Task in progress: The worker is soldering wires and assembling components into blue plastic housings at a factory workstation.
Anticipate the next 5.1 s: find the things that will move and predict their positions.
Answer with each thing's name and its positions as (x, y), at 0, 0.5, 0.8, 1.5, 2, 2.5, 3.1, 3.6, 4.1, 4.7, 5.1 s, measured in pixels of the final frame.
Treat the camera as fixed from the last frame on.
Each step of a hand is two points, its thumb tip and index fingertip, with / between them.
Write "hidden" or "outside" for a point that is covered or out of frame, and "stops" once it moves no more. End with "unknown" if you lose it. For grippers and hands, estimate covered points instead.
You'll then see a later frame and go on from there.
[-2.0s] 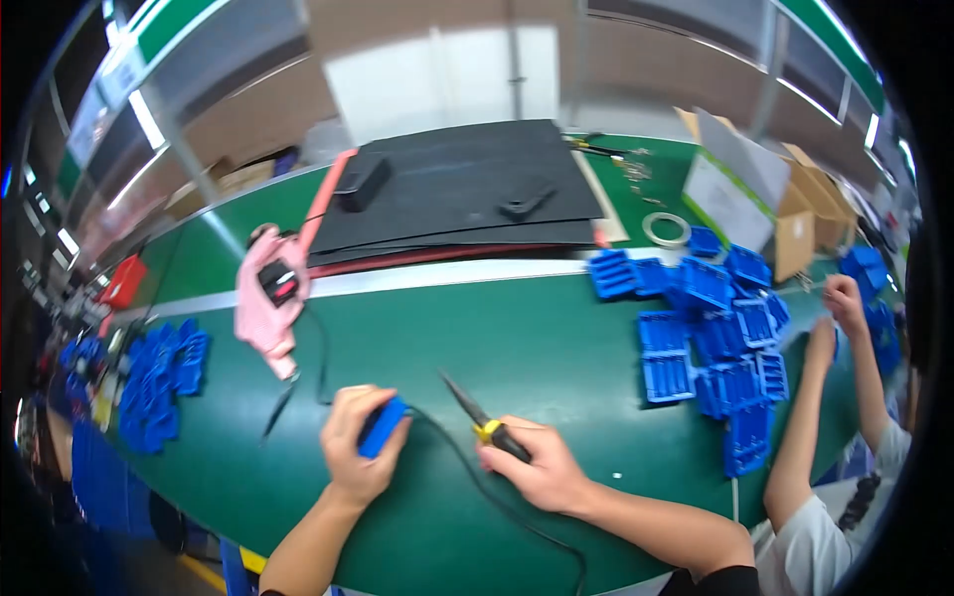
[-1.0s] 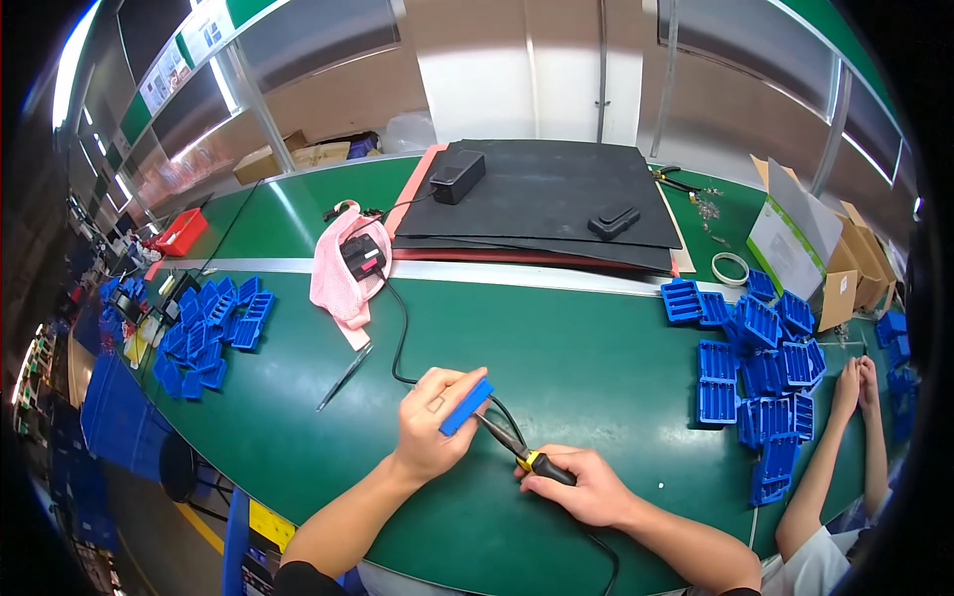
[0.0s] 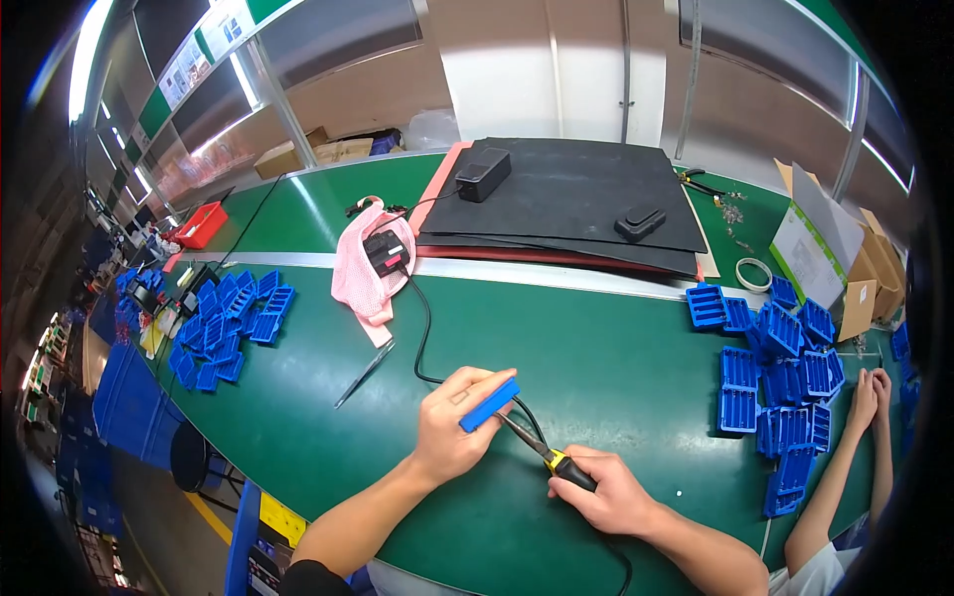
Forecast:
yellow and black needle-nose pliers: (555, 459) (545, 471) (540, 472) (538, 476) (589, 435) (618, 395) (622, 402) stops
blue plastic battery housing: (490, 404) (490, 400) (493, 405) (488, 403) (431, 390) (438, 384) outside outside outside outside outside
left hand: (501, 406)/(513, 372) (509, 398)/(510, 364) (509, 401)/(512, 367) (488, 386)/(486, 362) (449, 383)/(450, 352) (456, 386)/(441, 367) outside/(407, 587) outside outside/(517, 577) outside/(522, 589) outside
right hand: (553, 486)/(558, 488) (547, 499)/(542, 483) (541, 501)/(538, 485) (544, 505)/(546, 503) (582, 461)/(588, 450) (614, 419)/(632, 395) outside outside outside/(520, 591) outside outside

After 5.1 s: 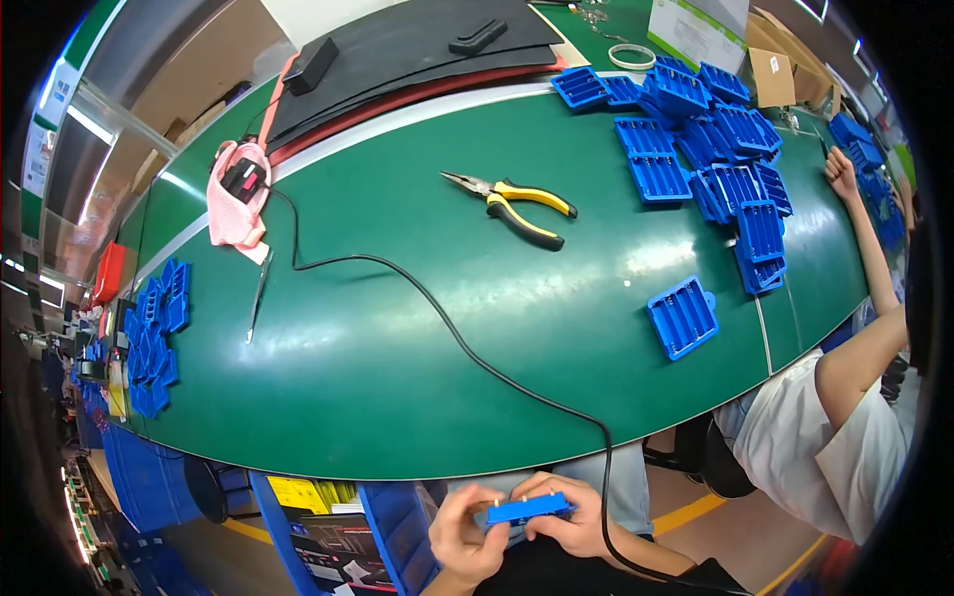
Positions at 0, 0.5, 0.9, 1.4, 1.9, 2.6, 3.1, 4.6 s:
blue plastic battery housing: (528, 510) (531, 480) (530, 481) (530, 495) (533, 499) (529, 483) (524, 494) (533, 492)
left hand: (506, 507)/(493, 489) (514, 489)/(502, 476) (517, 498)/(501, 449) (522, 512)/(497, 457) (511, 508)/(500, 464) (510, 484)/(506, 448) (497, 512)/(509, 468) (501, 501)/(522, 475)
right hand: (526, 518)/(519, 501) (535, 500)/(529, 466) (524, 496)/(530, 458) (528, 525)/(532, 473) (534, 531)/(535, 474) (526, 496)/(525, 453) (529, 504)/(515, 485) (536, 488)/(534, 489)

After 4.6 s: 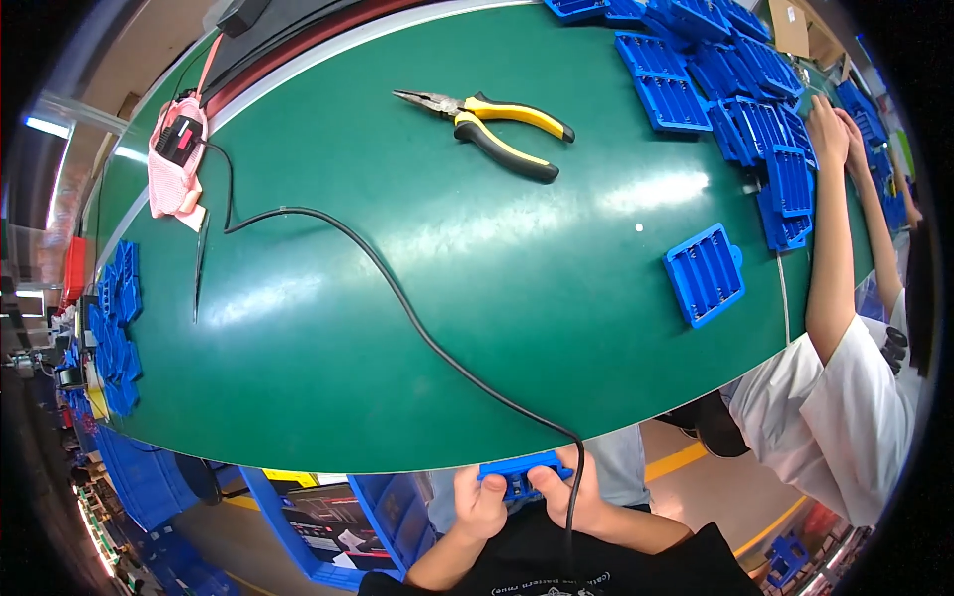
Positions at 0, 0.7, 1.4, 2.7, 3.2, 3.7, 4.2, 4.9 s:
blue plastic battery housing: (523, 472) (525, 478) (534, 497) (491, 489) (506, 464) (513, 473) (523, 481) (522, 476)
left hand: (487, 489)/(509, 450) (481, 476)/(519, 450) (481, 486)/(511, 472) (507, 495)/(490, 471) (494, 481)/(448, 432) (508, 485)/(490, 442) (500, 503)/(517, 450) (499, 480)/(515, 448)
right hand: (526, 470)/(524, 468) (527, 474)/(520, 463) (536, 482)/(523, 477) (506, 527)/(505, 444) (501, 482)/(502, 433) (514, 497)/(506, 442) (525, 481)/(508, 468) (523, 468)/(514, 456)

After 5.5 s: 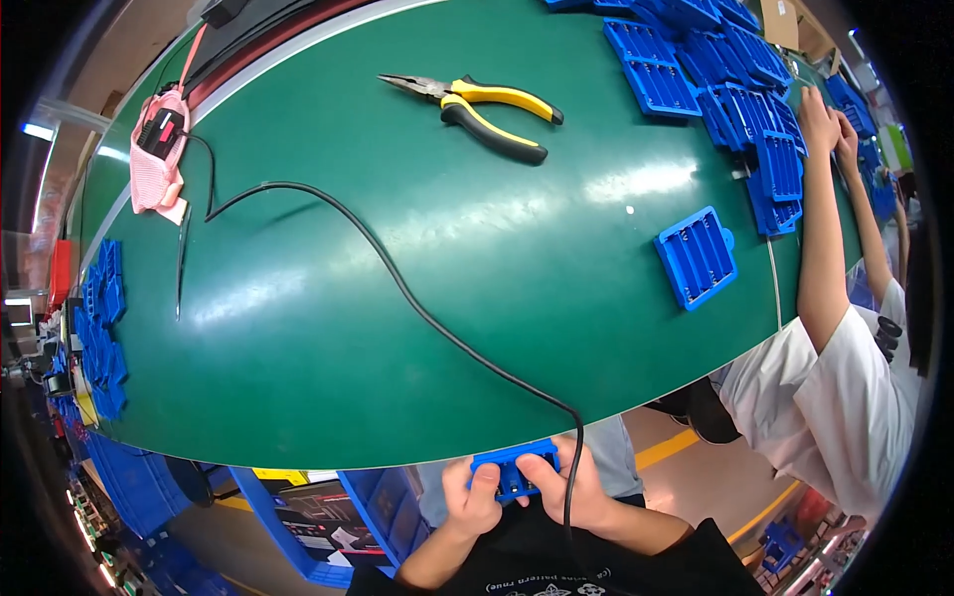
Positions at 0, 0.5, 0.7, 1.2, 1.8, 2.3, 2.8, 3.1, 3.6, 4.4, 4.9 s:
yellow and black needle-nose pliers: (468, 107) (468, 107) (468, 107) (468, 107) (468, 107) (468, 107) (468, 107) (468, 107) (468, 107) (417, 113) (465, 105)
blue plastic battery housing: (516, 469) (502, 486) (497, 495) (471, 469) (502, 498) (463, 467) (144, 382) hidden hidden hidden hidden
blue plastic battery housing: (696, 258) (696, 258) (696, 258) (696, 258) (696, 258) (696, 258) (696, 258) (696, 258) (696, 258) (712, 150) (280, 157)
left hand: (484, 469)/(514, 448) (468, 481)/(481, 467) (478, 485)/(472, 469) (432, 461)/(442, 442) (471, 479)/(491, 480) (459, 467)/(471, 440) (143, 381)/(143, 373) (104, 332)/(94, 331) (190, 278)/(186, 237) (697, 207)/(697, 86) (250, 143)/(276, 102)
right hand: (517, 460)/(506, 458) (501, 469)/(492, 468) (498, 480)/(487, 450) (484, 462)/(472, 428) (503, 478)/(495, 485) (551, 452)/(533, 433) (693, 332)/(685, 326) (727, 282)/(728, 267) (444, 154)/(476, 104) (441, 124)/(449, 118) (448, 139)/(475, 146)

